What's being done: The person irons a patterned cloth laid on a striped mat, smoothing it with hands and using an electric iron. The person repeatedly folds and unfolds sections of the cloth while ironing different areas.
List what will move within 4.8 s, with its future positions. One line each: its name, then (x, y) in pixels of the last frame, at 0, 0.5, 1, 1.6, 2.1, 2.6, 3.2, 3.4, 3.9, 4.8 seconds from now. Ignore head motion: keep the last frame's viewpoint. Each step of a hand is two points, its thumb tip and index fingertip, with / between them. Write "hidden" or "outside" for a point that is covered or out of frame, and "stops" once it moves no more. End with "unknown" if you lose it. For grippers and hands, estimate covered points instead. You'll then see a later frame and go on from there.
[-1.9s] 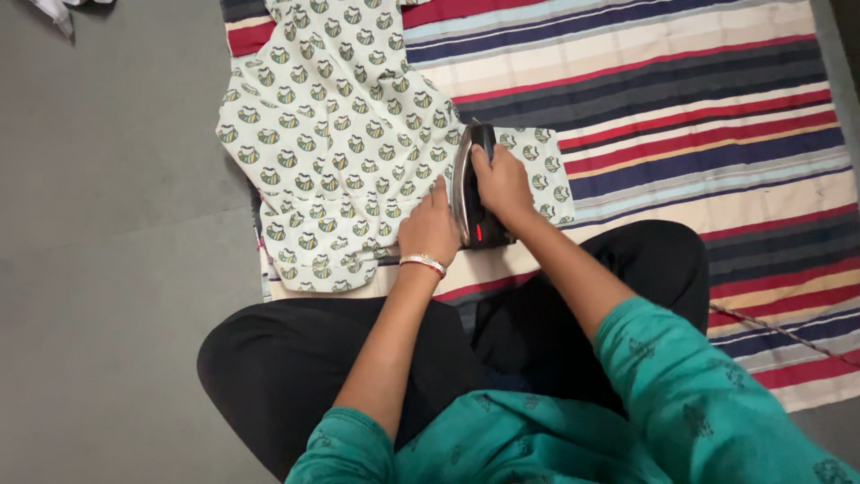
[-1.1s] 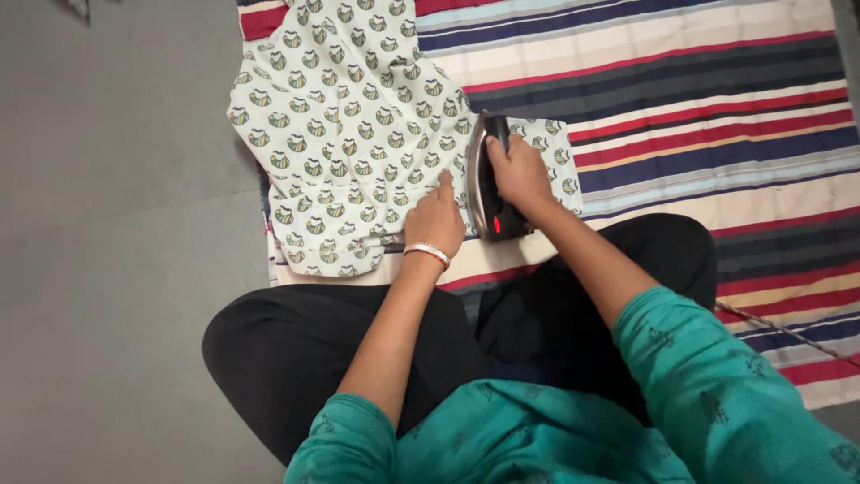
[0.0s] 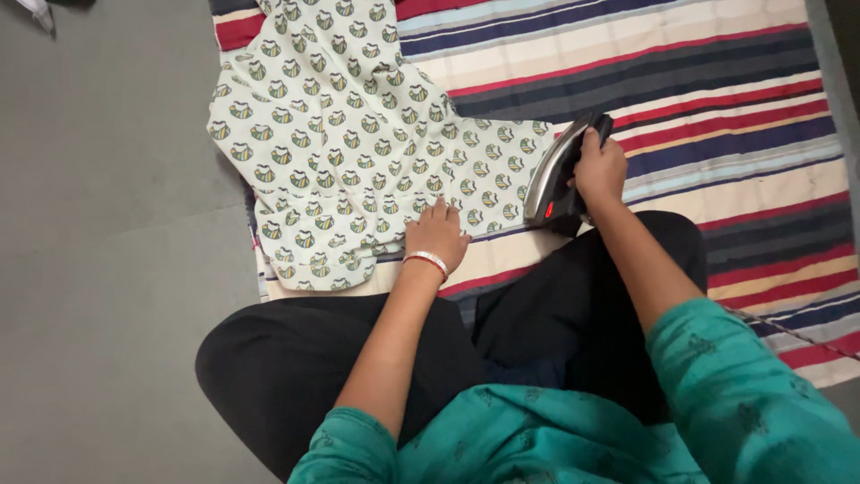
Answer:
black electric iron: (564, 177) (543, 204) (477, 186) (474, 230) (511, 196) (545, 200) (496, 177) (471, 180) (468, 206) (499, 167)
left hand: (468, 240)/(452, 209) (467, 236)/(451, 218) (443, 213)/(434, 205) (436, 213)/(427, 192) (444, 219)/(436, 196) (460, 231)/(447, 213) (445, 212)/(444, 187) (443, 211)/(438, 182) (436, 207)/(433, 174) (451, 228)/(449, 214)
right hand: (590, 129)/(582, 153) (561, 163)/(556, 183) (478, 142)/(483, 161) (466, 192)/(475, 209) (512, 155)/(515, 175) (573, 155)/(562, 177) (510, 127)/(507, 149) (475, 131)/(479, 153) (458, 170)/(465, 187) (499, 119)/(503, 140)

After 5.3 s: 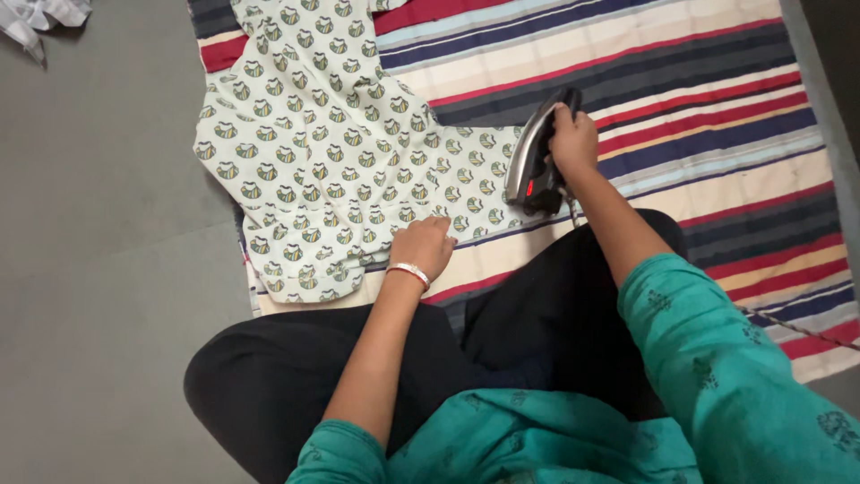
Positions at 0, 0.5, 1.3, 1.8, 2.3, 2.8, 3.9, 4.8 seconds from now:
black electric iron: (539, 156) (542, 198) (452, 204) (453, 200) (469, 164) (524, 157) (445, 222) (521, 165)
left hand: (452, 241)/(446, 226) (447, 235)/(439, 226) (418, 218)/(415, 199) (419, 219)/(418, 198) (423, 221)/(423, 204) (444, 235)/(434, 215) (420, 218)/(411, 196) (430, 244)/(433, 224)
right hand: (558, 104)/(554, 127) (567, 150)/(559, 175) (451, 159)/(463, 179) (447, 160)/(455, 174) (467, 123)/(473, 132) (540, 109)/(541, 123) (446, 183)/(454, 196) (537, 111)/(536, 126)

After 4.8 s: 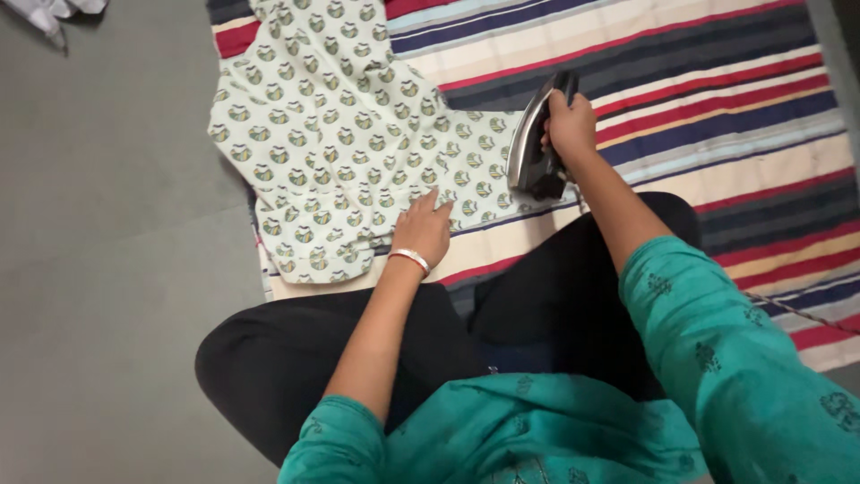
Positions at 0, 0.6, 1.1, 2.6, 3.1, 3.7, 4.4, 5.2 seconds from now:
black electric iron: (539, 141) (605, 155) (847, 67) (811, 80) (803, 128) stops
white shirt with green print: (341, 134) (341, 134) (341, 134) (341, 134) (341, 134) (375, 104) (474, 136) (498, 182)
left hand: (446, 223)/(449, 204) (479, 242)/(470, 234) (651, 202)/(628, 206) (667, 185)/(660, 176) (444, 237)/(438, 197) (451, 169)/(446, 164) (443, 262)/(418, 220) (438, 282)/(431, 263)
right hand: (554, 90)/(552, 107) (628, 106)/(619, 117) (745, 86)/(757, 79) (702, 123)/(740, 120) (508, 221)/(501, 192) (452, 269)/(456, 249) (610, 217)/(601, 166) (694, 201)/(683, 169)

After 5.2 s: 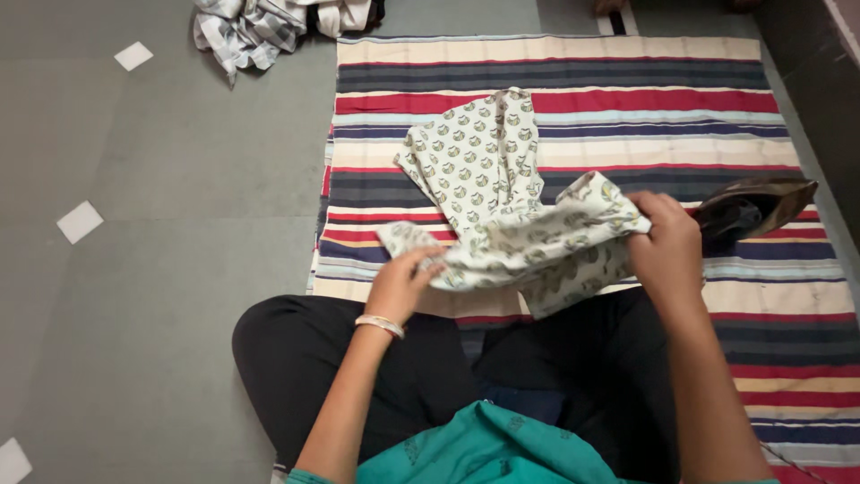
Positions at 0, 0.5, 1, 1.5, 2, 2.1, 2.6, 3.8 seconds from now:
white shirt with green print: (504, 222) (513, 207) (492, 154) (491, 45) (485, 208) (484, 214) (498, 233) (494, 239)
left hand: (439, 267)/(437, 255) (427, 263)/(422, 252) (396, 94)/(424, 91) (302, 38)/outside (370, 285)/(359, 283) (374, 296)/(363, 293) (376, 352)/(362, 328) (374, 247)/(360, 241)
right hand: (634, 224)/(625, 199) (678, 219)/(676, 203) (592, 64)/(554, 67) (696, 22)/outside (617, 270)/(619, 259) (621, 273)/(631, 266) (629, 350)/(651, 342) (567, 276)/(593, 230)

